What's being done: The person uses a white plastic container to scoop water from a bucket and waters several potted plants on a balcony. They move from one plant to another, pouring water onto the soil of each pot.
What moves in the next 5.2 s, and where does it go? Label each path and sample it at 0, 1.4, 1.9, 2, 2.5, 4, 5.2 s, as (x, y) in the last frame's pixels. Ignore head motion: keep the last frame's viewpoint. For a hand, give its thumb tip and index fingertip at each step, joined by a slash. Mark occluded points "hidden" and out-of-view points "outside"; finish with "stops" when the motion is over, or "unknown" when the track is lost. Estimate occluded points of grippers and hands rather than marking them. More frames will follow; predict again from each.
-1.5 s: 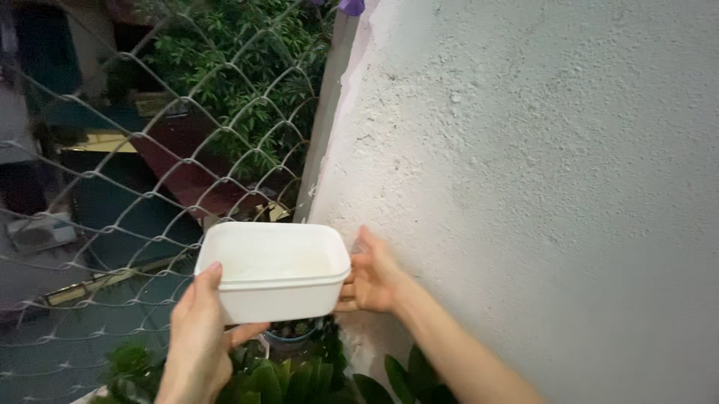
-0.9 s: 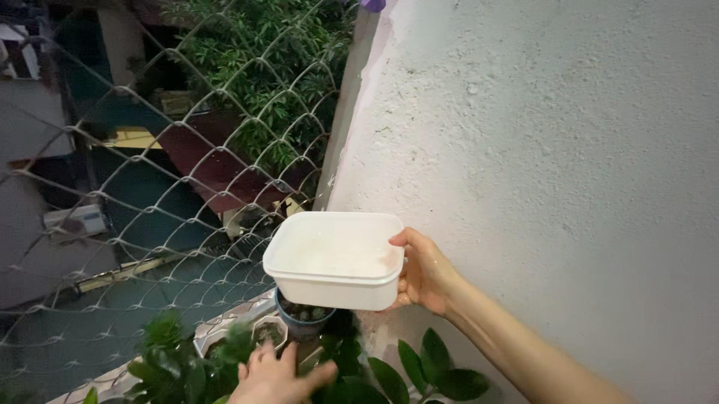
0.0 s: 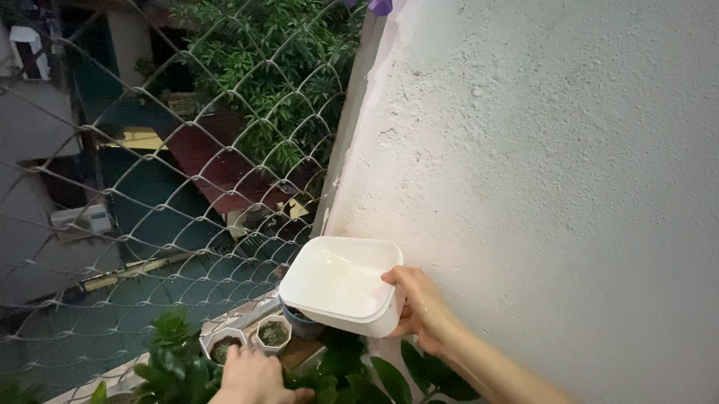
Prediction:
white rectangular plastic container: (343, 285) (356, 286) (341, 293) (336, 294) (331, 285) (325, 277) (296, 273)
left hand: (311, 390)/(263, 379) (310, 343)/(278, 319) (307, 350)/(268, 313) (306, 352)/(265, 312) (304, 349)/(253, 316) (278, 366)/(226, 335) (300, 373)/(296, 352)
right hand: (388, 274)/(389, 275) (406, 276)/(406, 283) (386, 282)/(381, 292) (378, 280)/(377, 298) (361, 268)/(376, 279) (351, 262)/(369, 275) (325, 254)/(340, 254)

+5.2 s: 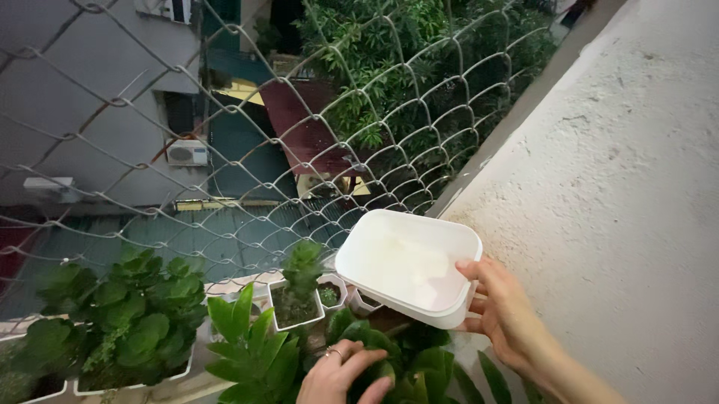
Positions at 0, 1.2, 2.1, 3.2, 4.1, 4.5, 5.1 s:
white rectangular plastic container: (408, 266) (432, 268) (433, 272) (468, 266) (283, 177) (187, 160) (209, 190)
left hand: (386, 382)/(380, 353) (394, 365)/(372, 312) (391, 367)/(359, 318) (385, 320)/(370, 284) (196, 223)/(205, 227) (130, 214)/(130, 216) (130, 236)/(134, 238)
right hand: (462, 259)/(460, 258) (481, 268)/(482, 267) (485, 266)/(488, 269) (532, 272)/(511, 280) (343, 156)/(347, 152) (229, 125)/(276, 126) (243, 156)/(270, 172)

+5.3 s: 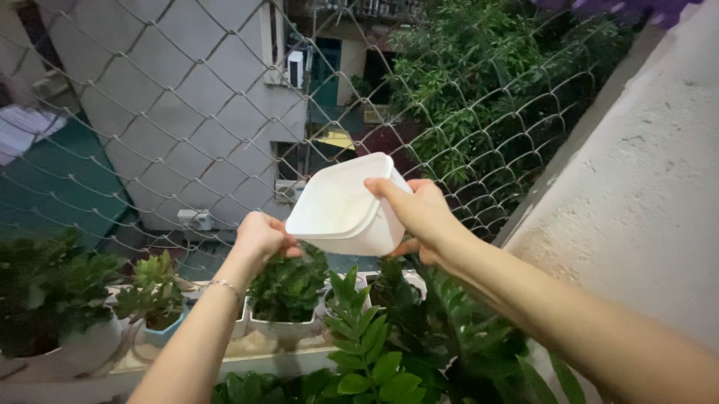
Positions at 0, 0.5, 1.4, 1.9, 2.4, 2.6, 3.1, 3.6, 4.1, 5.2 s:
white rectangular plastic container: (347, 206) (335, 219) (224, 212) (222, 207) (240, 195) (244, 198) (256, 215) (343, 221) (352, 208) (342, 218)
left hand: (291, 243)/(293, 242) (286, 222)/(286, 242) (208, 181)/(151, 169) (216, 179)/(146, 138) (236, 167)/(166, 121) (233, 166)/(166, 128) (221, 186)/(183, 172) (278, 241)/(289, 252) (308, 262)/(310, 262) (271, 313)/(270, 322)
right hand: (371, 183)/(376, 201) (367, 195)/(369, 208) (275, 244)/(280, 252) (284, 252)/(278, 251) (288, 247)/(281, 249) (291, 246)/(286, 249) (312, 207)/(301, 236) (371, 201)/(375, 204) (354, 191)/(389, 159) (378, 186)/(375, 206)

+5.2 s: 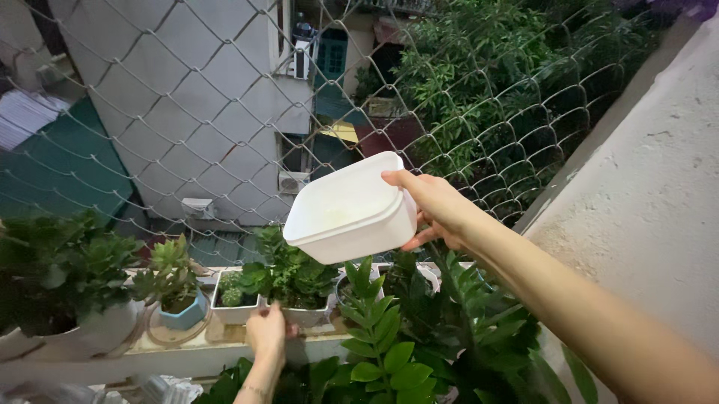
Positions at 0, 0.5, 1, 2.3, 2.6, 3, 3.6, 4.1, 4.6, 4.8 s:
white rectangular plastic container: (351, 209) (347, 209) (296, 202) (282, 274) outside outside outside outside outside outside
left hand: (273, 303)/(272, 312) (279, 304)/(279, 313) (232, 259)/(234, 264) (216, 297)/(231, 256) outside/(230, 354) outside outside outside outside outside
right hand: (390, 176)/(385, 197) (384, 175)/(382, 196) (282, 168)/(339, 158) (290, 281)/(339, 199) outside/(273, 368) outside outside outside outside outside

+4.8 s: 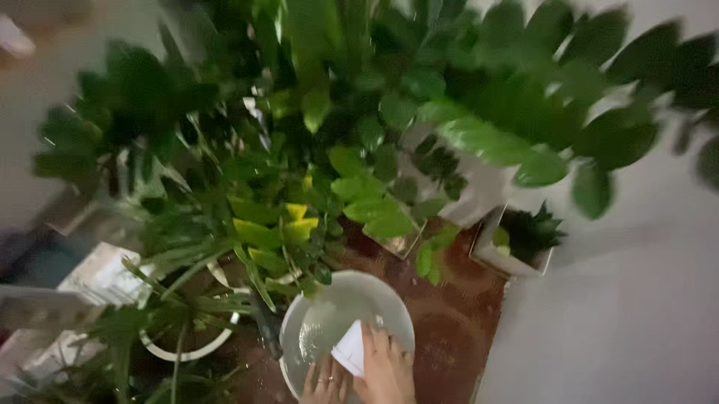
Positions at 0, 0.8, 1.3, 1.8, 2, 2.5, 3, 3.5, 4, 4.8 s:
white rectangular plastic container: (354, 349) (355, 330) (363, 345) (317, 313) (108, 284) hidden hidden hidden hidden hidden
left hand: (347, 382)/(346, 362) (345, 381)/(347, 350) (342, 401)/(342, 369) (226, 313)/(225, 303) outside/(10, 275) unknown
right hand: (363, 383)/(368, 322) (370, 348)/(368, 312) (389, 330)/(390, 314) (334, 284)/(326, 276) (154, 252)/(164, 261) unknown

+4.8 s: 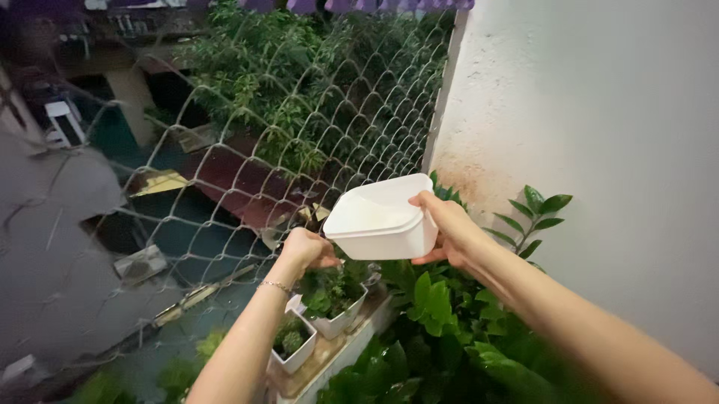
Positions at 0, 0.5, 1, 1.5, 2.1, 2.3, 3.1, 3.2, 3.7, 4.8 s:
white rectangular plastic container: (381, 219) (358, 248) (327, 258) (309, 264) (284, 273) (272, 266) (177, 292) (180, 289) (185, 300) (142, 306)
left hand: (328, 247)/(332, 250) (300, 283)/(299, 287) (279, 281)/(284, 286) (253, 296)/(251, 299) (241, 290)/(242, 302) (211, 294)/(213, 299) (145, 325)/(149, 327) (150, 326)/(155, 326) (157, 344)/(149, 346) (129, 343)/(128, 351)
right hand: (414, 199)/(412, 211) (391, 228)/(390, 235) (363, 235)/(366, 237) (342, 241)/(342, 249) (321, 247)/(327, 245) (314, 241)/(321, 234) (210, 255)/(232, 263) (209, 256)/(234, 263) (210, 263)/(237, 267) (165, 263)/(195, 274)

